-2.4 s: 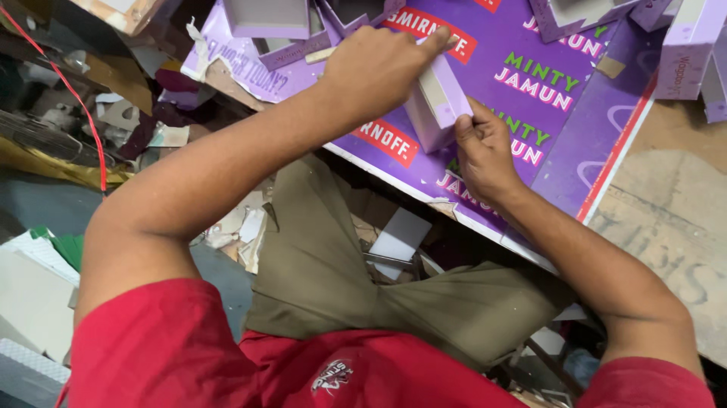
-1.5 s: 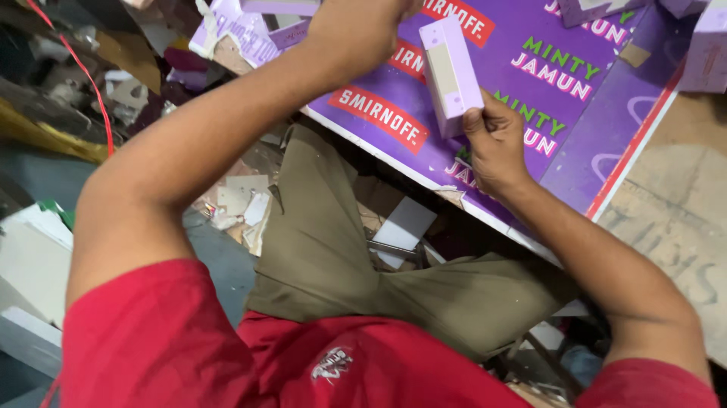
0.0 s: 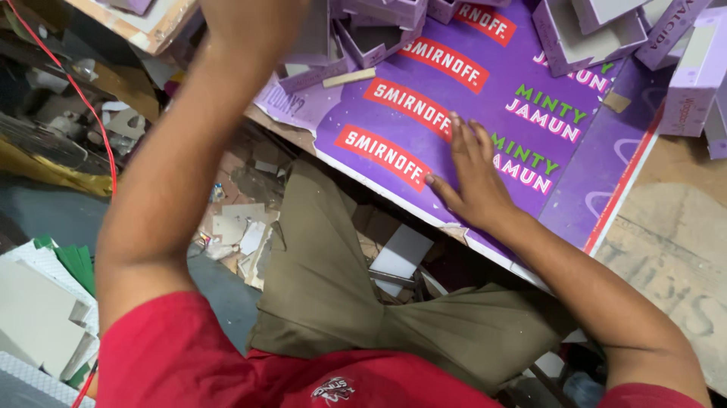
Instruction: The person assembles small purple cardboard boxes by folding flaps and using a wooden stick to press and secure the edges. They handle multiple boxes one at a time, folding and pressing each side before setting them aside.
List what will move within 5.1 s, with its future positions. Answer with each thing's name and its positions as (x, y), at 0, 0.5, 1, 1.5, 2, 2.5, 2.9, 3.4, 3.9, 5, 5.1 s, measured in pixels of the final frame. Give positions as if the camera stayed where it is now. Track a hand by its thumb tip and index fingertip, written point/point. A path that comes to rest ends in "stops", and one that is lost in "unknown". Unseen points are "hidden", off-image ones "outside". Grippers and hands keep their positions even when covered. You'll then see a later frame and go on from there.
purple cardboard box with notched side: hidden hidden outside outside outside (725, 45) (437, 134) (429, 165) (479, 101) (459, 122) (457, 119)
flat wooden stick: hidden hidden hidden (311, 145) (308, 167) (310, 165) (366, 172) (434, 130) (495, 161) hidden hidden
purple cardboard box with lettering: (695, 71) (695, 71) (695, 71) (725, 54) (661, 61) stops
right hand: (428, 178)/(455, 117) (434, 183)/(446, 123) (531, 107)/(565, 69) (685, 112)/outside (710, 182)/outside (680, 137)/(709, 94) (455, 164)/(466, 131) (468, 147)/(482, 125) (523, 115)/(538, 112) (464, 157)/(486, 118) (460, 159)/(485, 116)

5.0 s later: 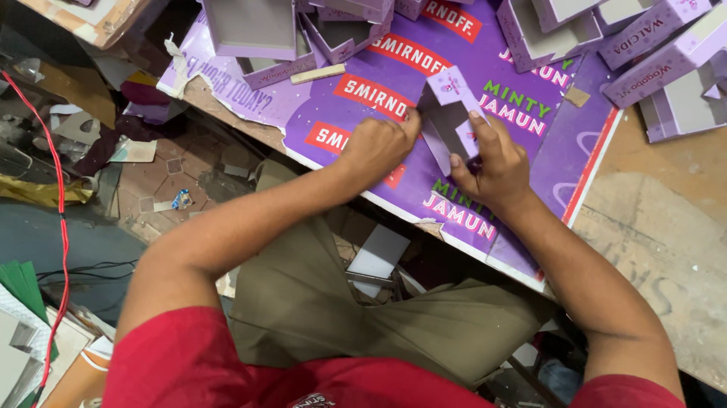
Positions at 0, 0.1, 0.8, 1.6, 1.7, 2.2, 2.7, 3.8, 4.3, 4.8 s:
purple cardboard box with notched side: (452, 118) (449, 115) (449, 103) (458, 96) (457, 99) (454, 105) (457, 104) (471, 111) (470, 114) (466, 115)
left hand: (399, 134)/(406, 110) (396, 131)/(404, 103) (420, 176)/(433, 156) (415, 157)/(436, 134) (422, 167)/(437, 148) (413, 115)/(424, 95) (407, 138)/(424, 116) (419, 165)/(442, 141) (422, 131)/(431, 112) (426, 170)/(448, 148)
right hand: (452, 150)/(474, 111) (448, 153)/(472, 109) (444, 161)/(476, 113) (442, 155)/(473, 108) (443, 154)/(473, 108) (446, 144)/(472, 107) (441, 148)/(463, 112) (471, 142)/(475, 115) stops

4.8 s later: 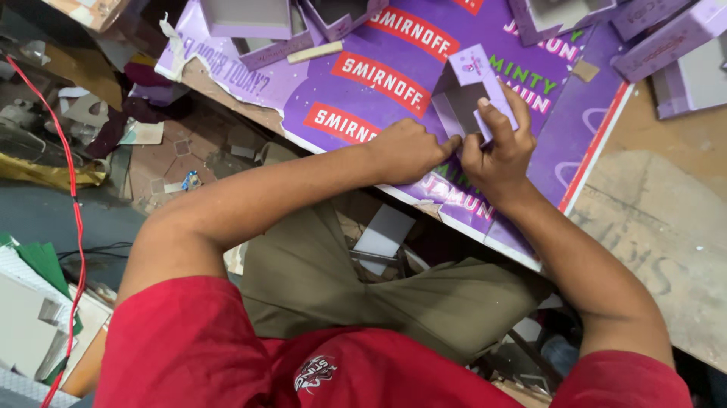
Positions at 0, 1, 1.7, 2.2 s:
left hand: (429, 153)/(452, 131) (453, 161)/(465, 142) (446, 154)/(456, 138) (447, 154)/(464, 136)
right hand: (477, 128)/(481, 100) (485, 121)/(487, 96) (488, 122)/(490, 95) (491, 120)/(491, 92)

